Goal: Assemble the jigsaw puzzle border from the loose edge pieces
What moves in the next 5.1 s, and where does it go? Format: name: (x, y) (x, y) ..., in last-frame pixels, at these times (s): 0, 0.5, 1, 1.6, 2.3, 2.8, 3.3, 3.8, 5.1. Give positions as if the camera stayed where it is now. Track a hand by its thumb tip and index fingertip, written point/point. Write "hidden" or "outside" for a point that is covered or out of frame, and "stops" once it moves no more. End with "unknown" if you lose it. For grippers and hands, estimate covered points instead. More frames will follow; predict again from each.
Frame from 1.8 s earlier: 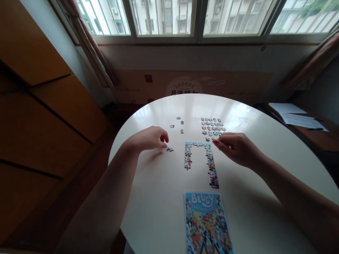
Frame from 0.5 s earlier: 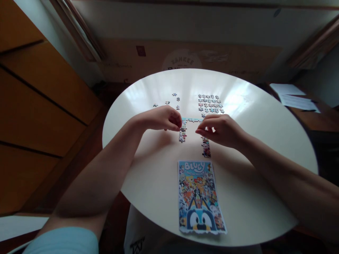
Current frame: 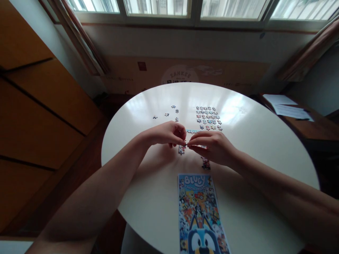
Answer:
colorful jigsaw edge piece: (186, 145) (192, 138) (185, 152) (181, 156) stops
left hand: (187, 146)/(184, 142) (176, 141)/(172, 138) (177, 149)/(171, 144) (178, 151)/(170, 144) (176, 143)/(170, 147) (181, 151)/(184, 149) (180, 149)/(181, 147) (181, 154)/(174, 148) (180, 150)/(171, 143)
right hand: (191, 147)/(188, 149) (196, 142)/(193, 143) (189, 155)/(187, 157) (186, 157)/(182, 160) (187, 158)/(182, 160) (186, 157)/(180, 159) (189, 154)/(187, 154) (190, 157)/(185, 159) (195, 145)/(191, 148)

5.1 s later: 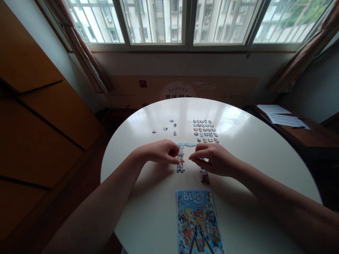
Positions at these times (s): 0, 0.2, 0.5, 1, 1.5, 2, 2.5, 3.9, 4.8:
dark blue jigsaw edge piece: (172, 121) (172, 121) (172, 121) (172, 121) (172, 121) (172, 121) (172, 121) (172, 122) (195, 143)
left hand: (179, 165)/(170, 158) (176, 161)/(167, 154) (177, 162)/(168, 154) (177, 162)/(170, 153) (178, 161)/(169, 152) (152, 115)/(144, 126) (140, 119)/(145, 120) (171, 123)/(171, 121) (193, 139)/(191, 140)
right hand: (193, 160)/(190, 163) (199, 151)/(197, 155) (203, 153)/(215, 159) (211, 163)/(226, 164) (211, 163)/(226, 165) (204, 150)/(219, 154) (210, 134)/(211, 149) (218, 127)/(218, 143) (199, 148)/(197, 148)

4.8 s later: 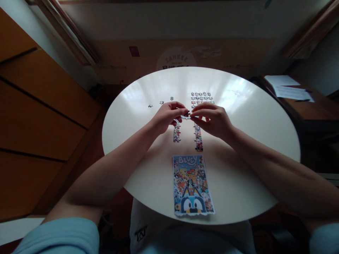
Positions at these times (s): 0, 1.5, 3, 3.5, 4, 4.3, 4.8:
dark blue jigsaw edge piece: (189, 114) (186, 124) (175, 143) stops
left hand: (187, 111)/(185, 111) (178, 113)/(183, 113) (175, 139)/(167, 133) stops
right hand: (193, 118)/(191, 119) (189, 125)/(188, 128) (179, 146)/(177, 148) (178, 148)/(175, 148) (178, 148)/(176, 148) (179, 148)/(175, 147) (179, 145)/(177, 148)

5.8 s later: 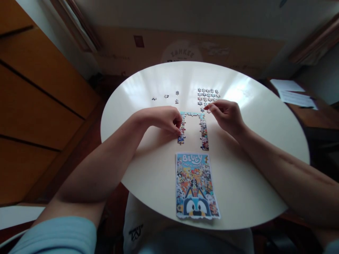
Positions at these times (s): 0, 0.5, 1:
left hand: (179, 135)/(175, 133) (182, 118)/(176, 117) (159, 83)/(163, 78)

